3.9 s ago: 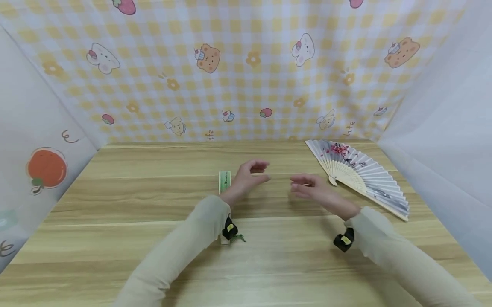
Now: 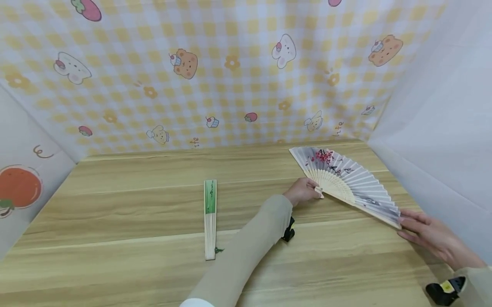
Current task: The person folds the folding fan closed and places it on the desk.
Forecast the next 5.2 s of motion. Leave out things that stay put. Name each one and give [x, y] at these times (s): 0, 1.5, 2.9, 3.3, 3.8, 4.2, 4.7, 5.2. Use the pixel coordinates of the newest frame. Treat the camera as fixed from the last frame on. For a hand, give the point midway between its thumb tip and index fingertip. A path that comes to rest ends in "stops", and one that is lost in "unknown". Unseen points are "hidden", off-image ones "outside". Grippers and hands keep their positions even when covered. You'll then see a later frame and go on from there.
white folding fan with red blossoms: [344, 179] [321, 187] [297, 188] [293, 189] stops
left hand: [319, 193] [296, 206] [274, 211] [273, 216] [275, 219] [265, 204] [247, 174] [243, 171]
right hand: [395, 218] [378, 222] [352, 216] [350, 215] stops

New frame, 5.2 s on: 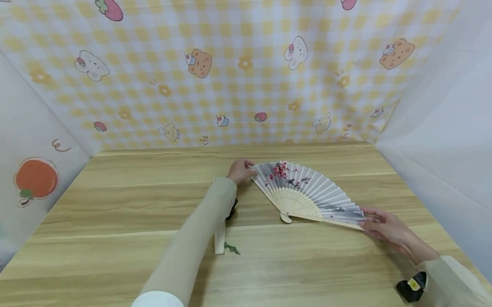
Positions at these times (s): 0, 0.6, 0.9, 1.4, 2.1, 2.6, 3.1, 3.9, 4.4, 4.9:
white folding fan with red blossoms: [302, 191] [302, 191] [303, 191] [301, 193] [298, 192] [297, 192] [296, 192] [295, 190] [293, 186] [287, 175]
left hand: [253, 170] [254, 171] [254, 172] [252, 173] [249, 174] [247, 174] [242, 175] [237, 184] [231, 184] [221, 177]
right hand: [358, 219] [358, 219] [358, 219] [358, 218] [359, 218] [358, 219] [359, 218] [366, 213] [369, 205] [366, 197]

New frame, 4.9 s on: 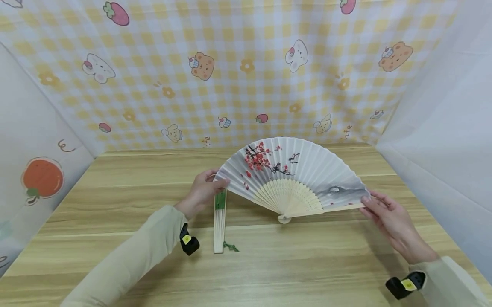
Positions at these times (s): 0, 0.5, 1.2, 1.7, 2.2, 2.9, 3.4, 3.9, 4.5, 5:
white folding fan with red blossoms: [288, 175] [281, 172] [277, 167] [274, 170] [272, 170] [271, 170] [272, 176] [273, 183] [275, 190] [276, 195]
left hand: [223, 177] [216, 179] [210, 178] [207, 176] [204, 174] [204, 171] [210, 171] [216, 172] [225, 173] [230, 174]
right hand: [366, 197] [358, 191] [355, 183] [349, 180] [345, 179] [343, 174] [337, 172] [333, 170] [327, 167] [321, 167]

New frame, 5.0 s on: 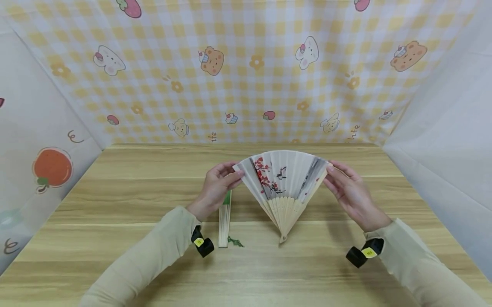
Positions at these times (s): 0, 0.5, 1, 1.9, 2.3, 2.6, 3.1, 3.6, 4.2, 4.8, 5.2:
white folding fan with red blossoms: [283, 192] [282, 194] [281, 197] [283, 204] [283, 207] [282, 208] [281, 209] [281, 210] [281, 214] stops
left hand: [237, 170] [240, 168] [244, 167] [255, 169] [260, 170] [263, 171] [266, 171] [270, 173] [273, 175] stops
right hand: [329, 166] [325, 165] [320, 165] [312, 168] [309, 170] [306, 171] [304, 172] [302, 173] [299, 175] stops

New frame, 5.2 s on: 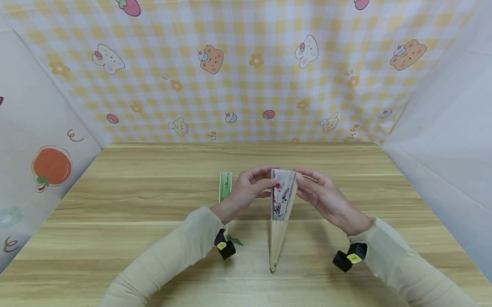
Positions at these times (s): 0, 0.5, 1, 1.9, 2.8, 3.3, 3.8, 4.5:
white folding fan with red blossoms: [280, 214] [279, 216] [278, 217] [277, 217] [273, 208] [272, 204] stops
left hand: [275, 175] [278, 177] [278, 177] [277, 178] [268, 166] [268, 167] [267, 169] [263, 173]
right hand: [295, 175] [292, 176] [291, 177] [285, 175] [273, 163] [271, 165] [271, 167] [269, 172]

